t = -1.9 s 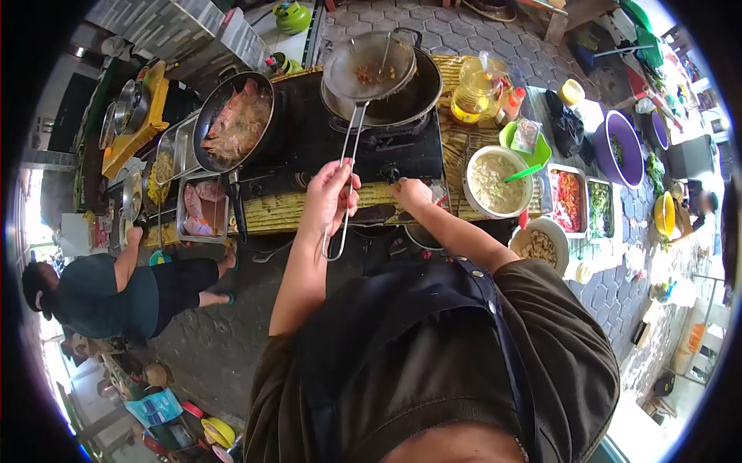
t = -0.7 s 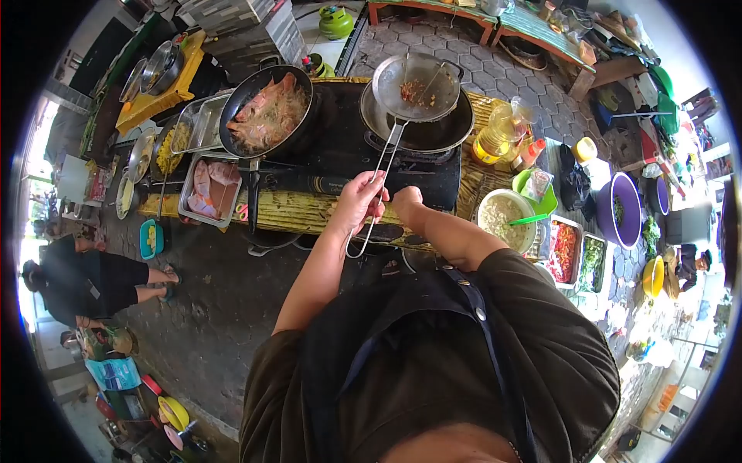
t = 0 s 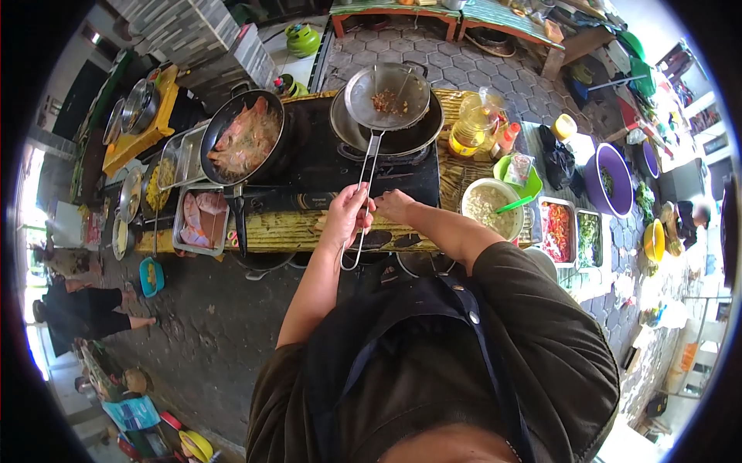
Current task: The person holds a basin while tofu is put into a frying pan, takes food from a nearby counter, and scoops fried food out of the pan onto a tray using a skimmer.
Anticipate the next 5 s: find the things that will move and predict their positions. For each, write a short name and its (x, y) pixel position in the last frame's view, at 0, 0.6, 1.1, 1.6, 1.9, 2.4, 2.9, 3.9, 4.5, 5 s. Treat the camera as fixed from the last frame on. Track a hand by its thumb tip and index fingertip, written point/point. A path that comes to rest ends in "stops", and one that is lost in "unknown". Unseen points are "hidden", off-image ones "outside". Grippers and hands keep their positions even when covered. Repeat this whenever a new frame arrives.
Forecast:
long-handled mesh skimmer: (386, 100) (429, 92) (505, 104) (501, 98) (396, 189) (175, 377) outside (175, 461) (140, 444) (145, 450)
left hand: (365, 190)/(371, 187) (401, 191)/(404, 186) (477, 185)/(478, 182) (454, 222)/(459, 209) (349, 326)/(356, 303) (231, 443)/(230, 430) outside/(229, 462) (181, 462)/(181, 460) (147, 447)/(147, 445) (150, 445)/(152, 447)
right hand: (388, 213)/(386, 210) (460, 271)/(453, 260) (487, 299)/(485, 288) (477, 302)/(472, 295) (434, 303)/(428, 297) (346, 340)/(342, 338) (261, 324)/(264, 320) (158, 371)/(160, 369) (127, 379)/(128, 378) (132, 389)/(133, 387)

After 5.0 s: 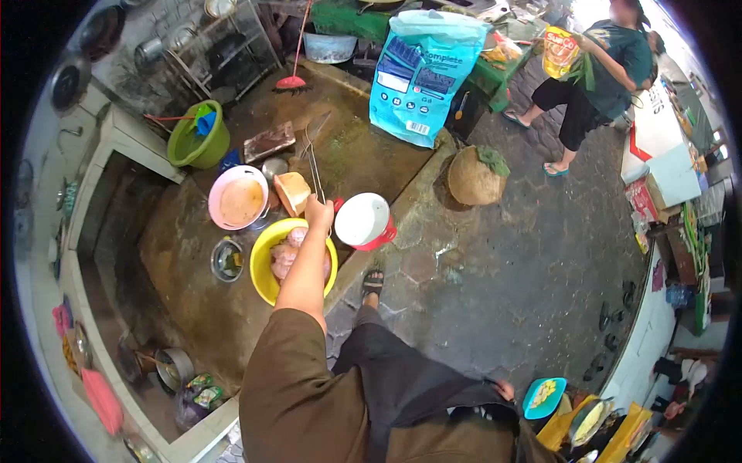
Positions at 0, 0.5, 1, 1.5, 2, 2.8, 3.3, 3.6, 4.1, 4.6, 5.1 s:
long-handled mesh skimmer: (313, 134) (339, 166) (344, 170) (466, 232) (590, 309) (647, 421) (626, 450) (623, 447) (620, 452) (613, 461) outside
left hand: (328, 202)/(317, 195) (344, 205)/(341, 203) (350, 195)/(345, 197) (472, 262)/(471, 270) (579, 319)/(578, 326) (627, 428)/(627, 424) (614, 453)/(612, 451) (612, 449)/(610, 447) (612, 452)/(610, 449) (609, 454)/(608, 452) (598, 453)/(598, 451)
right hand: (492, 384)/(493, 385) (462, 317)/(463, 309) (465, 375)/(465, 371) (491, 450)/(491, 450) (503, 461)/(504, 460) outside outside outside outside outside outside

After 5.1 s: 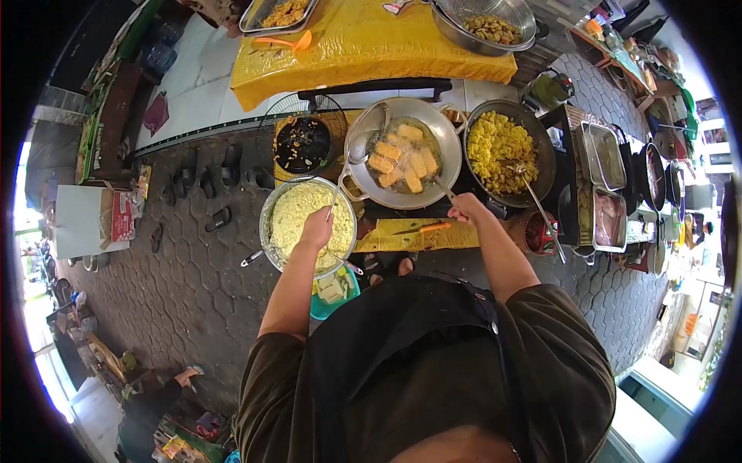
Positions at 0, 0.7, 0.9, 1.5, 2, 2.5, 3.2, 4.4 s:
long-handled mesh skimmer: (366, 135) (375, 149) (380, 152) (369, 143) (373, 146) (385, 151) (378, 149) (390, 155)
metal ladle: (432, 176) (437, 168) (413, 162) (451, 166) (433, 153) (426, 129) (414, 134) (435, 161)
left hand: (332, 214)/(332, 207) (378, 220)/(381, 222) (384, 220)/(384, 227) (351, 210)/(354, 216) (359, 215)/(362, 216) (367, 217)/(374, 218) (346, 207)/(350, 209) (363, 226)/(368, 223)
right hand: (455, 201)/(452, 211) (431, 198)/(435, 200) (422, 195)/(423, 194) (460, 204)/(463, 205) (435, 181)/(442, 174) (442, 180)/(447, 152) (444, 174)/(435, 147) (439, 208)/(438, 203)

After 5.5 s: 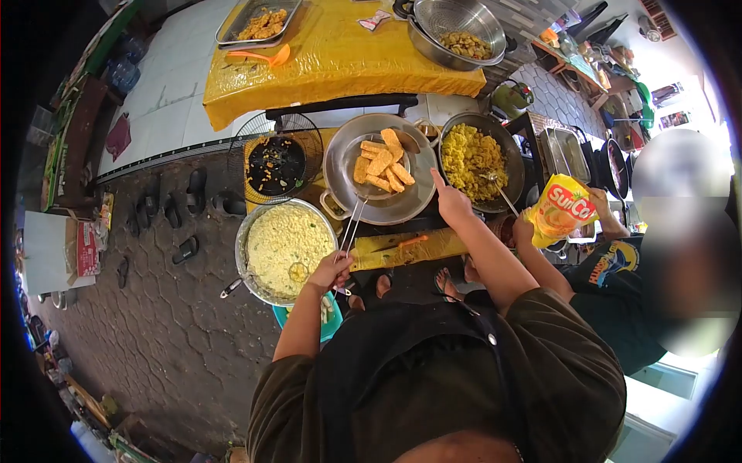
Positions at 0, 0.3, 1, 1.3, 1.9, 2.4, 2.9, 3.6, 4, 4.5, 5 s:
long-handled mesh skimmer: (376, 169) (376, 159) (371, 161) (382, 157) (377, 152) (366, 154) (277, 152) (268, 156) stops
metal ladle: (414, 148) (413, 148) (421, 163) (416, 137) (418, 135) (409, 134) (346, 145) (305, 180) (302, 171) stops
batch of fried tempeh slices: (383, 162) (381, 153) (377, 152) (389, 150) (384, 143) (373, 146) (279, 143) (271, 150) stops
left hand: (354, 261)/(351, 262) (359, 247)/(360, 247) (358, 256)/(357, 255) (363, 255)/(361, 256) (351, 257)/(350, 257) (340, 255)/(340, 254) (275, 239)/(275, 242) (236, 234)/(226, 222) (203, 262)/(192, 255) (301, 367)/(295, 367) (325, 357)/(322, 358)
right hand: (447, 198)/(438, 168) (446, 202)/(436, 172) (439, 230)/(443, 202) (438, 201)/(435, 170) (442, 195)/(440, 167) (434, 194)/(432, 168) (366, 192)/(373, 173) (297, 210)/(308, 187) (298, 227)/(315, 206) (348, 330)/(338, 324) (346, 333)/(343, 321)

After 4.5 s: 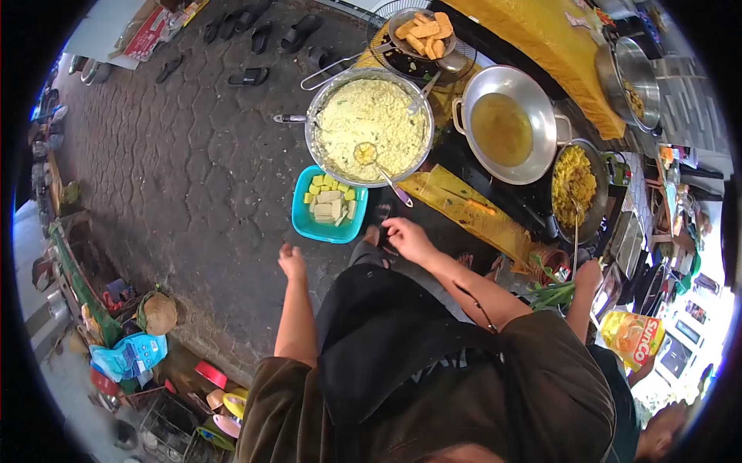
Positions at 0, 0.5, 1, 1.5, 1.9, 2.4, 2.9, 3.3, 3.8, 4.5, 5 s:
turquoise plastic basin: (329, 205) (329, 205) (329, 204) (327, 234) (323, 264) (303, 262) (312, 235) (332, 202) (359, 162) (362, 139) (348, 128)
left hand: (297, 248)/(288, 245) (320, 255)/(314, 255) (317, 233)/(315, 237) (293, 240)/(293, 239) (285, 274)/(287, 269) (232, 276)/(233, 261) (225, 234)/(234, 221) (240, 193)/(250, 180) (272, 116)/(281, 109) (280, 81)/(295, 74) (270, 80)/(284, 72)
right hand: (393, 237)/(387, 225) (366, 244)/(370, 231) (342, 184)/(340, 168) (356, 218)/(363, 212) (356, 256)/(363, 251) (373, 291)/(385, 279) (390, 294)/(415, 272) (394, 193)/(395, 166) (439, 178)/(440, 167) (430, 138)/(441, 112) (408, 128)/(424, 112)

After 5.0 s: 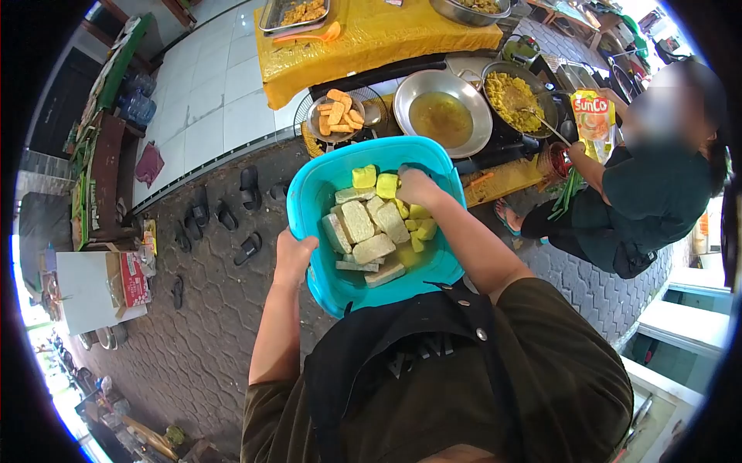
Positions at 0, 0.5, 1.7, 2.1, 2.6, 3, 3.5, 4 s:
turquoise plastic basin: (376, 225) (378, 221) (394, 200) (397, 204) (398, 212) (395, 205) stops
yellow tofu cube: hidden (407, 178) (444, 125) hidden hidden hidden hidden hidden
yellow tofu cube: (387, 185) (387, 185) (387, 185) (391, 176) (391, 183) (416, 163) (437, 148) hidden
left hand: (315, 241)/(316, 230) (318, 240)/(319, 229) (344, 236)/(343, 227) (340, 235)/(341, 224) (342, 237)/(342, 226) (342, 235)/(341, 225) (344, 242)/(342, 234) (340, 241)/(338, 231)
right hand: (405, 192)/(401, 174) (416, 183)/(414, 172) (459, 118)/(456, 112) (397, 177)/(404, 163) (401, 187)/(404, 169) (427, 162)/(426, 149) (444, 144)/(443, 138) (416, 147)/(422, 144)

